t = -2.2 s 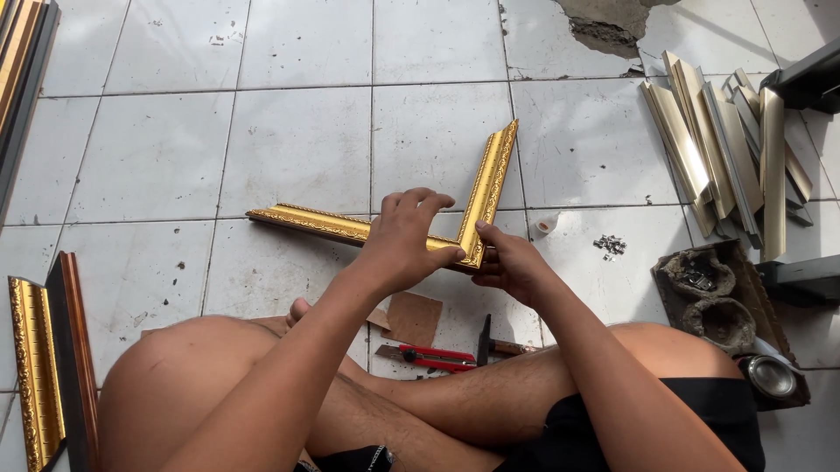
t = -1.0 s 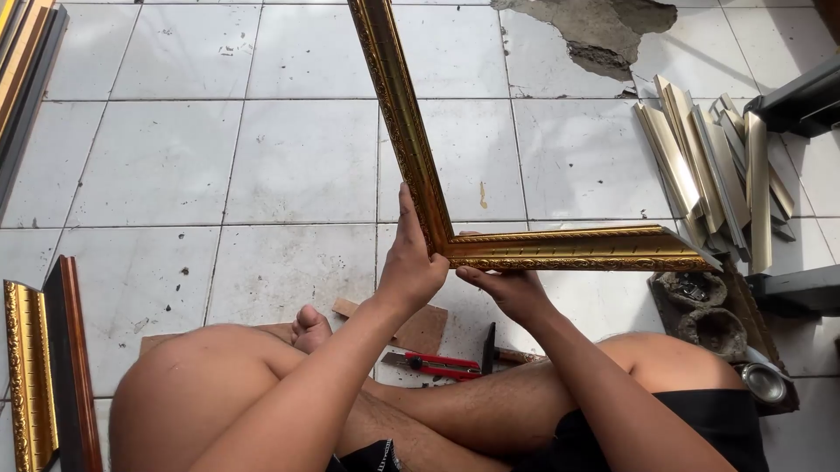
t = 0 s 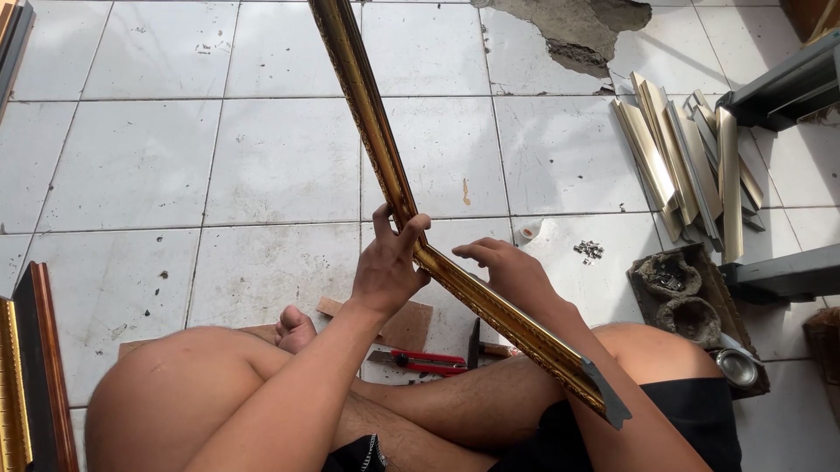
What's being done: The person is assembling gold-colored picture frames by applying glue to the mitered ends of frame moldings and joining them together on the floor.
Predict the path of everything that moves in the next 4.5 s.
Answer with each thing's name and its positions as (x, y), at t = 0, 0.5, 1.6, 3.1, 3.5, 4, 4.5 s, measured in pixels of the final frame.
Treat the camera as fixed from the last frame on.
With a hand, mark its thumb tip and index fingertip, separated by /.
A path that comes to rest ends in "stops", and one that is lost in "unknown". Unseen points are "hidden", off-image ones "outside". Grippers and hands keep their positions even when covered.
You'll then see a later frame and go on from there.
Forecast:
small white glue bottle: (528, 233) (535, 229) (470, 263) (466, 264) (467, 263) (466, 263) (480, 255)
left hand: (420, 264)/(425, 225) (420, 264)/(421, 229) (414, 269)/(426, 241) stops
right hand: (475, 277)/(463, 247) (530, 237)/(542, 216) (462, 276)/(464, 266) (451, 275)/(469, 284) (450, 275)/(468, 285) (450, 274)/(469, 285) (463, 265)/(479, 275)

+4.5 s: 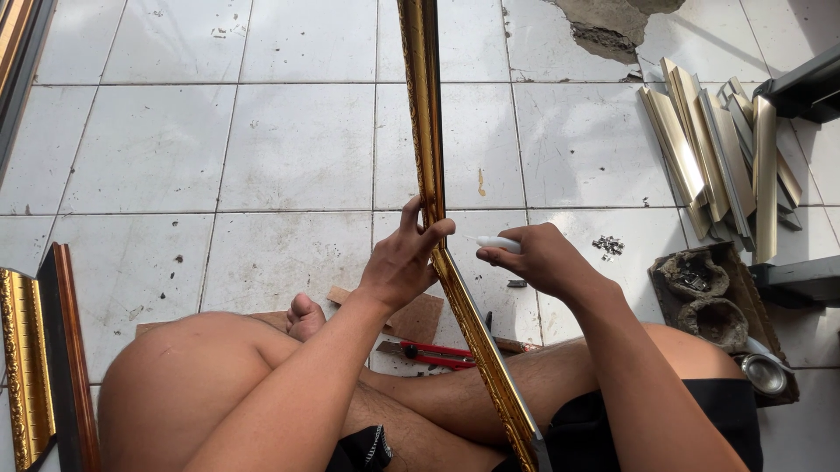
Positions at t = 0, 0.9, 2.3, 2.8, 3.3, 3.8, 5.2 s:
L-shaped gold frame half: (437, 246) (437, 246) (457, 221) stops
small white glue bottle: (499, 244) (509, 225) (502, 233) (498, 226) (499, 224) (502, 222) (506, 220)
left hand: (424, 255)/(447, 232) (428, 258)/(446, 229) (439, 244)/(427, 215) (449, 250)/(428, 217) stops
right hand: (480, 253)/(496, 265) (492, 231)/(497, 219) (496, 248)/(494, 239) (489, 239)/(494, 236) (486, 234)/(495, 243) (491, 230)/(503, 247) (496, 229)/(503, 242)

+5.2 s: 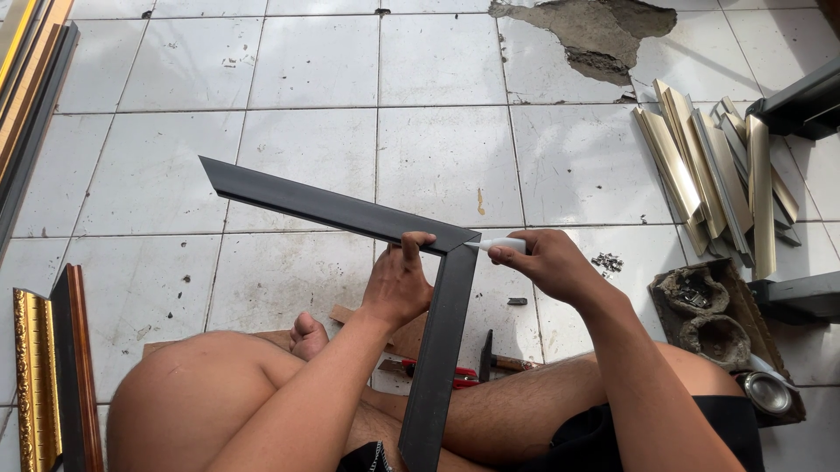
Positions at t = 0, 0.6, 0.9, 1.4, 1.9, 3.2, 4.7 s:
small white glue bottle: (503, 245) (510, 241) (510, 242) (504, 244) (503, 245) (559, 237) hidden
right hand: (493, 253)/(501, 266) (501, 249)/(507, 262) (499, 249)/(506, 262) (495, 252)/(501, 264) (493, 253)/(501, 265) (555, 249)/(567, 232) (539, 208)/(515, 236)

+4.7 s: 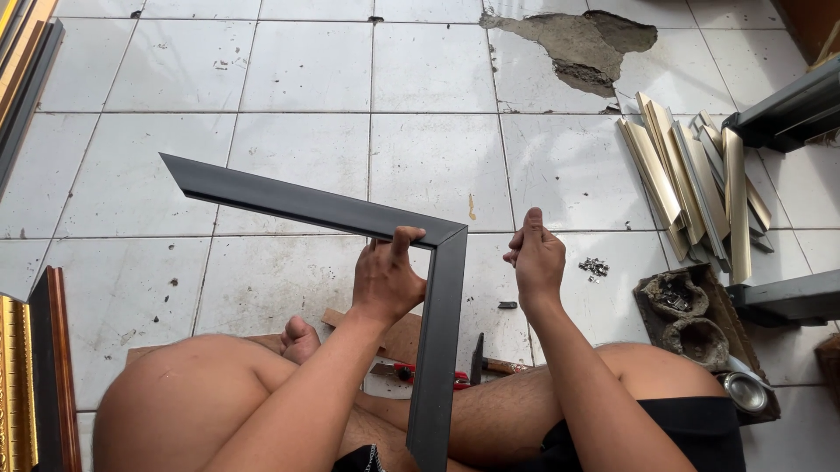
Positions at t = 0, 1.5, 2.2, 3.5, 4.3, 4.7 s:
L-shaped gold frame half: (448, 237) (434, 245) (446, 258) stops
long gold molding with black back: (52, 371) (52, 371) (52, 371) (52, 371) (69, 360) (34, 303)
left hand: (446, 267)/(418, 234) (395, 213)/(389, 213) (409, 235)/(398, 235) (225, 247)/(240, 239) (114, 448)/(61, 453) (37, 344)/(47, 332)
right hand: (530, 212)/(506, 239) (457, 244)/(442, 258) (454, 251)/(455, 259) (479, 271)/(464, 289) (471, 284)/(467, 308) (464, 290)/(461, 308)

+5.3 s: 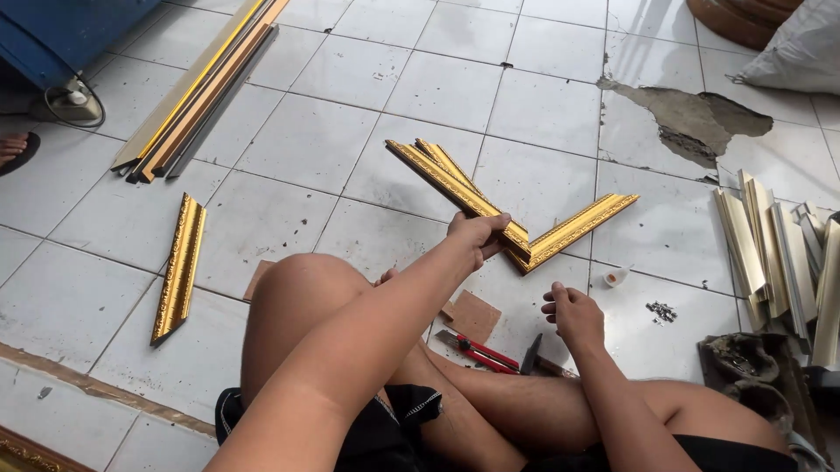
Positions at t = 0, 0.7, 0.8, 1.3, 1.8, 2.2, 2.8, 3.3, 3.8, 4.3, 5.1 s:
long gold molding with black back: (458, 194) (468, 224) (470, 225) (470, 233) (470, 233) (470, 233) (470, 233) (470, 233) (470, 233) (475, 224) (467, 237)
short gold molding: (180, 269) (180, 269) (180, 269) (180, 269) (180, 269) (180, 269) (194, 253) (462, 249) (561, 225) (613, 244) (597, 234)
left hand: (506, 219)/(472, 216) (478, 278)/(477, 260) (477, 277)/(479, 269) (567, 307)/(568, 306) (564, 267)/(559, 268) (310, 212)/(308, 211) (208, 307)/(182, 301) (375, 222)/(409, 208) (507, 243)/(548, 203) (511, 287)/(533, 248) (517, 296)/(529, 251)
right hand: (558, 288)/(547, 301) (524, 289)/(536, 276) (524, 294)/(536, 284) (619, 276)/(591, 286) (601, 290)/(583, 299) (562, 301)/(561, 310) (577, 311)/(581, 326) (597, 292)/(585, 295) (577, 281)/(568, 302) (588, 285)/(600, 291) (574, 278)/(595, 269)

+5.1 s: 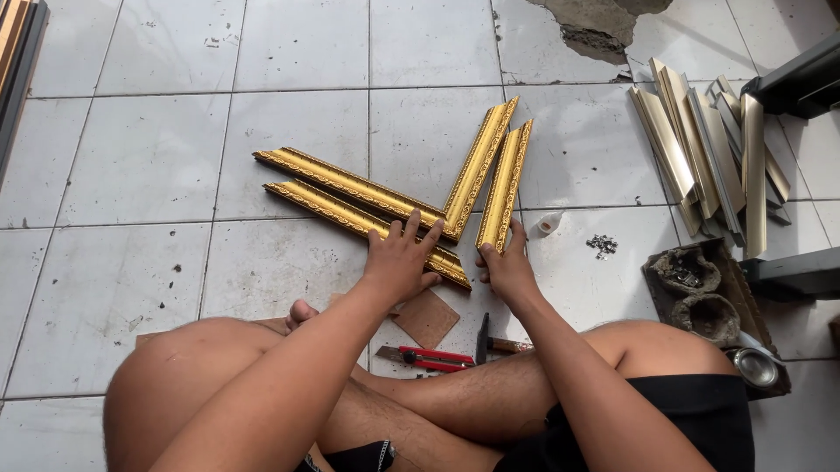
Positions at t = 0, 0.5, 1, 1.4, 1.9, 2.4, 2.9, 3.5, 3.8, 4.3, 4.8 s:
L-shaped gold frame half: (450, 228) (449, 227) (447, 183) stops
long gold molding with black back: (364, 227) (358, 245) (355, 238) (354, 239) (352, 238) (350, 240) stops
short gold molding: (504, 187) (487, 187) (480, 186) (483, 190) (482, 191) (479, 194) stops
left hand: (436, 278)/(438, 222) (444, 276)/(444, 248) (439, 275)/(439, 245) (443, 277)/(446, 251) (442, 278)/(443, 250) (446, 279)/(446, 252) (445, 281)/(446, 251) (445, 278)/(465, 248) (447, 268)/(476, 251) (449, 266)/(476, 257) (447, 268)/(474, 262)
right hand: (490, 244)/(512, 224) (472, 256)/(494, 240) (471, 253)/(491, 243) (476, 254)/(490, 262) (477, 255)/(482, 277) (475, 250)/(480, 273) (476, 252)/(481, 274) (479, 263)/(479, 295) (479, 268)/(478, 297) (477, 276)/(475, 302) (593, 215)/(586, 226)

